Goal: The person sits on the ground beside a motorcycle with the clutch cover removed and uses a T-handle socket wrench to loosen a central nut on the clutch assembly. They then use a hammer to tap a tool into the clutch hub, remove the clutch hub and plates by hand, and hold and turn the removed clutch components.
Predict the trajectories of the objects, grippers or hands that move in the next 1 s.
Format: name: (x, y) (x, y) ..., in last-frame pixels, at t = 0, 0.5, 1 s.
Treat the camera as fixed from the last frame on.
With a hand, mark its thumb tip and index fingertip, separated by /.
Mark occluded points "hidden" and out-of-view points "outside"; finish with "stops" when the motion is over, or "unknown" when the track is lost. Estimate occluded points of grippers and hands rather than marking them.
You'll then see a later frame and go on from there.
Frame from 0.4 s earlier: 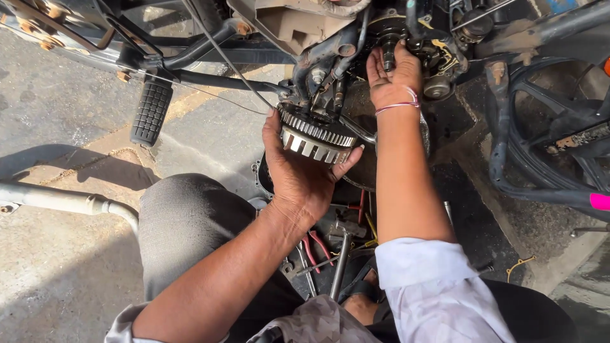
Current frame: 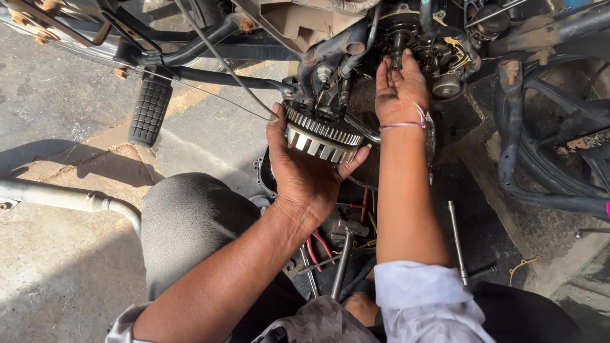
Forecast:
metal clutch basket with gear ring: (322, 136) (334, 148) (374, 200)
small shiny metal sleeve bushing: (397, 55) (404, 143) (423, 209)
left hand: (272, 112)/(321, 102) (291, 119)/(342, 116) (351, 162)/(392, 181)
right hand: (409, 48)/(403, 54) (422, 140)/(410, 124) (433, 219)/(438, 212)

